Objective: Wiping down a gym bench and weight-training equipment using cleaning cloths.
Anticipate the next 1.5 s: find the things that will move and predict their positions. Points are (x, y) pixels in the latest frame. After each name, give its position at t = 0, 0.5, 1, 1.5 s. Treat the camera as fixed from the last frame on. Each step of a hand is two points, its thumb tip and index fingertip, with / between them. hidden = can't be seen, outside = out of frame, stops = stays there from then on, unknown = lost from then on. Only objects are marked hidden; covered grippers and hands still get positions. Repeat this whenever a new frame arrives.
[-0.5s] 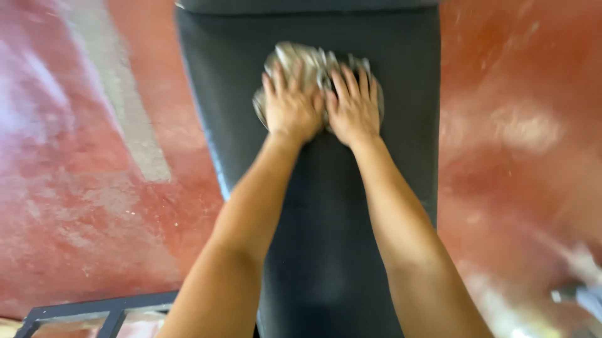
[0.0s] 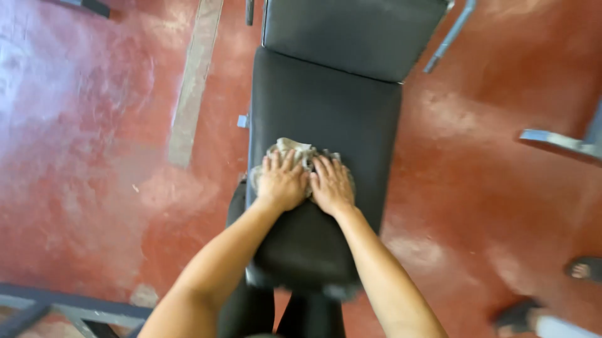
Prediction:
light beige cleaning cloth: (284, 164) (289, 268) (309, 268) (358, 216)
gray cleaning cloth: (330, 172) (342, 279) (358, 268) (445, 249)
left hand: (308, 176)/(304, 162) (294, 306)/(312, 280) (330, 301)/(342, 267) (381, 221)/(383, 199)
right hand: (313, 175)/(316, 159) (321, 312)/(325, 274) (360, 271)/(365, 250) (474, 227)/(446, 223)

